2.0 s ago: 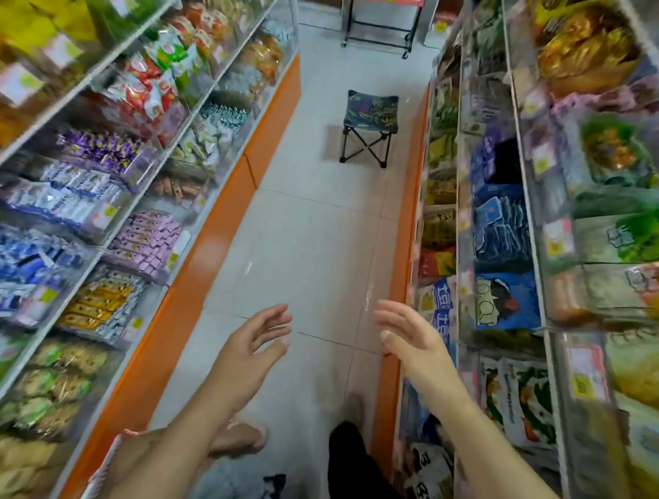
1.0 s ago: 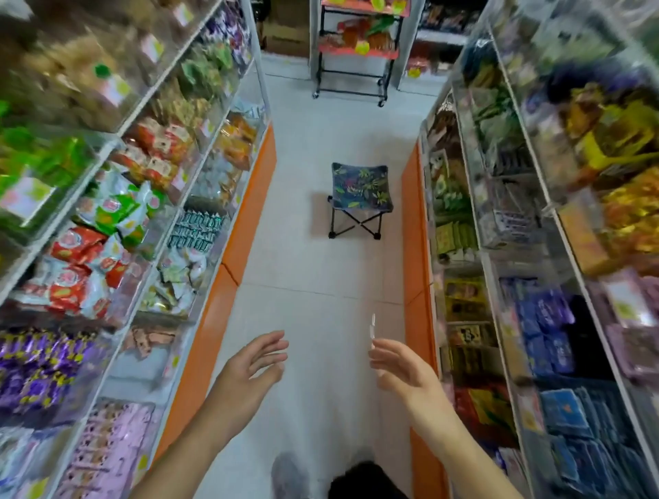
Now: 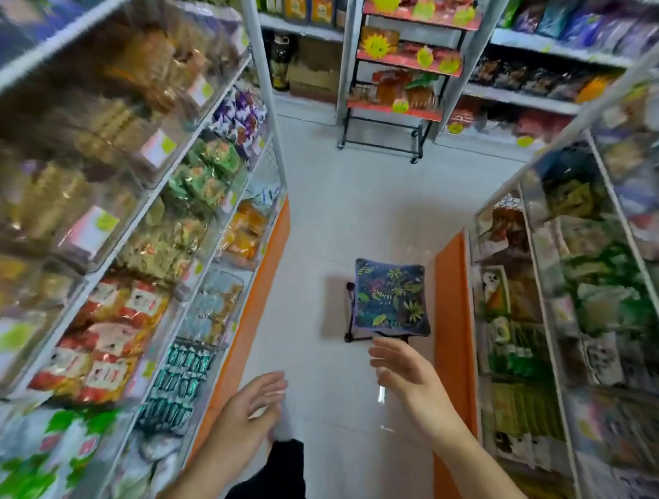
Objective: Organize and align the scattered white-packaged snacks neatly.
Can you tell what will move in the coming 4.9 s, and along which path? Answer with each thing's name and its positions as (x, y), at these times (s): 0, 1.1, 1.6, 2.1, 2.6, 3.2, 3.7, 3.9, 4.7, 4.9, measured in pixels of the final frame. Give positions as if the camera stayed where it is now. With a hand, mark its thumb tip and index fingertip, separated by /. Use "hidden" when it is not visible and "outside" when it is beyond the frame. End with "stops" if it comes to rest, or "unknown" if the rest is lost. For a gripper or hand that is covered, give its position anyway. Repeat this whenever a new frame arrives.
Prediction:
white plum snack packet: hidden hidden hidden hidden hidden (257, 193) (244, 193) (248, 191) (243, 216) (243, 217)
left hand: (275, 412)/(282, 382) (300, 154)/(304, 142) (290, 113)/(288, 101) (282, 174)/(272, 166) (259, 237)/(245, 230) (257, 245)/(240, 239) (242, 233)/(216, 231) (242, 232)/(220, 229) (246, 222)/(235, 218) (247, 223)/(238, 219)
right hand: (382, 370)/(375, 343) (356, 146)/(350, 133) (325, 105)/(317, 94) (303, 154)/(288, 149) (262, 215)/(247, 212) (272, 204)/(258, 197) (248, 202)/(233, 189) (247, 193)/(244, 192) (261, 208)/(253, 203) (260, 208)/(261, 202)

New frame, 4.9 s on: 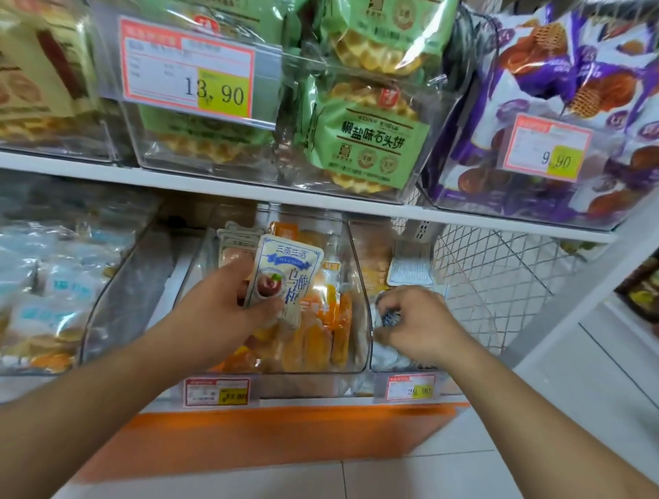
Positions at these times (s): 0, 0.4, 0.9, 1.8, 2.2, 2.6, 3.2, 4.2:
white plum snack packet: (285, 274) (276, 277) (240, 231) (228, 275) stops
white plum snack packet: (389, 317) (385, 273) (265, 271) hidden hidden hidden hidden hidden
white plum snack packet: hidden hidden (399, 287) (388, 269) (268, 266) (267, 293) hidden hidden
white plum snack packet: hidden hidden (389, 339) (389, 339) (389, 339) (390, 328) (283, 283) hidden
left hand: (282, 301)/(284, 273) (281, 291)/(280, 270) (272, 276)/(257, 247) (311, 318)/(304, 259) (259, 285)/(252, 244) (273, 310)/(275, 257) (287, 308)/(287, 271) (330, 327)/(329, 292)
right hand: (368, 334)/(385, 328) (394, 282)/(392, 254) (377, 294)/(378, 268) (431, 253)/(418, 249) (387, 287)/(371, 266) (381, 327)/(385, 287) (332, 282)/(324, 253) (351, 291)/(362, 290)

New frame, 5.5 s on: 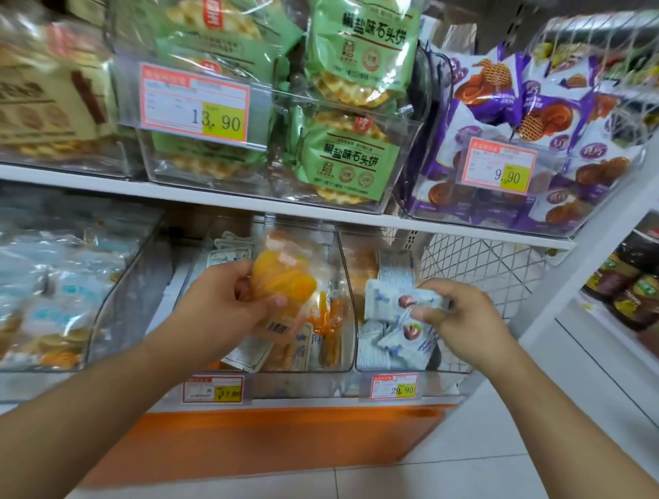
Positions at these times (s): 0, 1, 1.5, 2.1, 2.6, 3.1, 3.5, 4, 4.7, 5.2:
clear dried mango packet: (285, 288) (302, 303) (395, 334) (392, 354) stops
white plum snack packet: (396, 268) (396, 268) (396, 268) (383, 273) (393, 261) (265, 274) (254, 280) hidden hidden hidden
white plum snack packet: hidden hidden hidden (413, 293) (413, 293) (365, 295) (314, 343) stops
white plum snack packet: hidden hidden hidden hidden hidden hidden hidden (389, 304) (391, 318) (393, 309)
left hand: (284, 298)/(283, 286) (300, 313)/(297, 296) (361, 323)/(359, 277) (361, 326)/(363, 284) (356, 305)/(350, 281) (265, 274)/(247, 263) (262, 271)/(267, 264) (356, 322)/(366, 289) (346, 322)/(358, 313) (324, 316)/(334, 303)
right hand: (414, 312)/(412, 306) (342, 276)/(331, 264) (418, 326)/(411, 315) (390, 282)/(401, 285) (423, 273)/(421, 263) (377, 264)/(369, 251) (372, 282)/(360, 265) (384, 319)/(380, 304) (409, 314)/(404, 302) (411, 298)/(414, 296)

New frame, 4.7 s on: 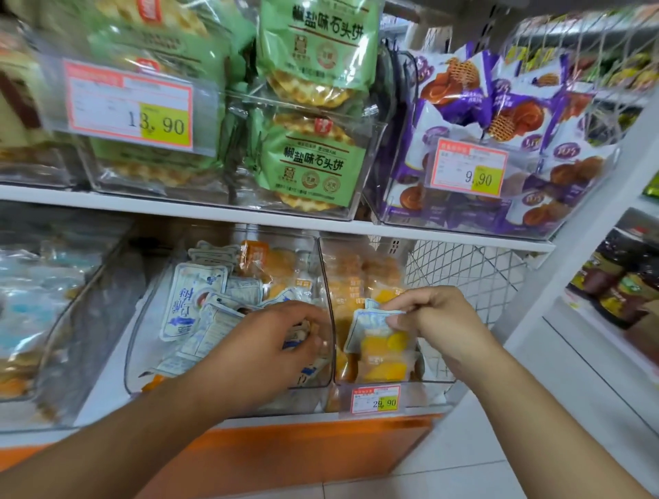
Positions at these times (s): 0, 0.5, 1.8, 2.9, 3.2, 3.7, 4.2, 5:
white plum snack packet: (373, 327) (374, 318) (381, 325) (318, 301) (256, 285) (239, 284) (239, 284) hidden
white plum snack packet: hidden hidden hidden hidden hidden (261, 315) (261, 315) (306, 304)
left hand: (320, 334)/(333, 325) (296, 329)/(306, 315) (336, 330)/(347, 299) (319, 330)/(317, 283) (264, 309)/(248, 266) (401, 339)/(422, 316) (410, 331)/(423, 333) (243, 315)/(258, 297)
right hand: (389, 323)/(383, 310) (391, 306)/(393, 304) (374, 305)/(368, 305) (335, 286)/(338, 278) (404, 292)/(395, 280) (452, 333)/(432, 310) (449, 314)/(438, 302) (316, 302)/(311, 292)

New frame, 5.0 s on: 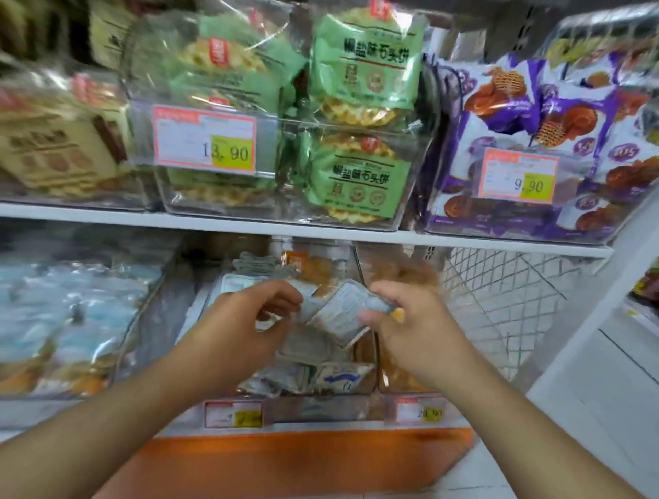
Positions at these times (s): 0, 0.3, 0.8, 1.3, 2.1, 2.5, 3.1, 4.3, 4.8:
white plum snack packet: (348, 312) (341, 351) (336, 352) (330, 352) stops
orange dried mango packet: hidden hidden hidden (321, 281) (395, 293) (398, 303) hidden hidden hidden
orange dried mango packet: (307, 266) (307, 266) (307, 266) (307, 266) (307, 266) (307, 266) (302, 271) (395, 281) (404, 368)
left hand: (290, 322)/(305, 306) (278, 329)/(292, 309) (325, 309)/(323, 275) (296, 336)/(300, 308) (309, 333)/(309, 293) (321, 320)/(314, 289) (292, 315)/(297, 285) (304, 319)/(312, 293) (295, 326)/(302, 302)
right hand: (359, 310)/(353, 300) (343, 347)/(345, 355) (313, 352)/(323, 319) (337, 292)/(337, 288) (438, 277)/(432, 275) (419, 302)/(407, 285) (308, 285)/(313, 273) (433, 287)/(437, 281) (426, 335)/(407, 315)

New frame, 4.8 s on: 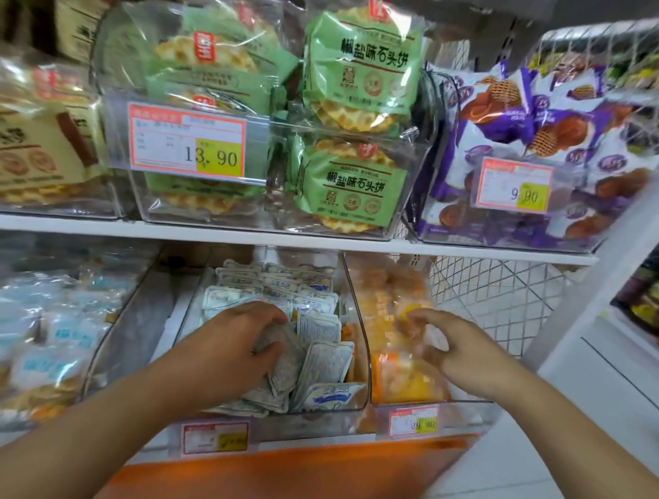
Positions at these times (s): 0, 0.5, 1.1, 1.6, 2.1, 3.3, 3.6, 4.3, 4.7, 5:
orange dried mango packet: (350, 340) (350, 340) (346, 314) (418, 342) (414, 370) (414, 370) (414, 370) hidden hidden hidden
orange dried mango packet: hidden hidden hidden hidden hidden (240, 394) (246, 398) (370, 315) (406, 368) (406, 368)
left hand: (283, 339)/(291, 313) (338, 320)/(351, 311) (334, 283)/(334, 283) (266, 316)/(276, 292) (189, 330)/(208, 284) (187, 345)/(198, 297) (186, 347)/(199, 298) (295, 355)/(301, 317) (260, 346)/(271, 315) (214, 339)/(224, 293)
right hand: (418, 344)/(399, 324) (373, 341)/(359, 332) (354, 324)/(352, 302) (433, 345)/(419, 315) (219, 391)/(210, 338) (239, 371)/(219, 373) (238, 400)/(248, 394) (386, 326)/(387, 319) (426, 337)/(414, 314) (373, 320)/(359, 307)

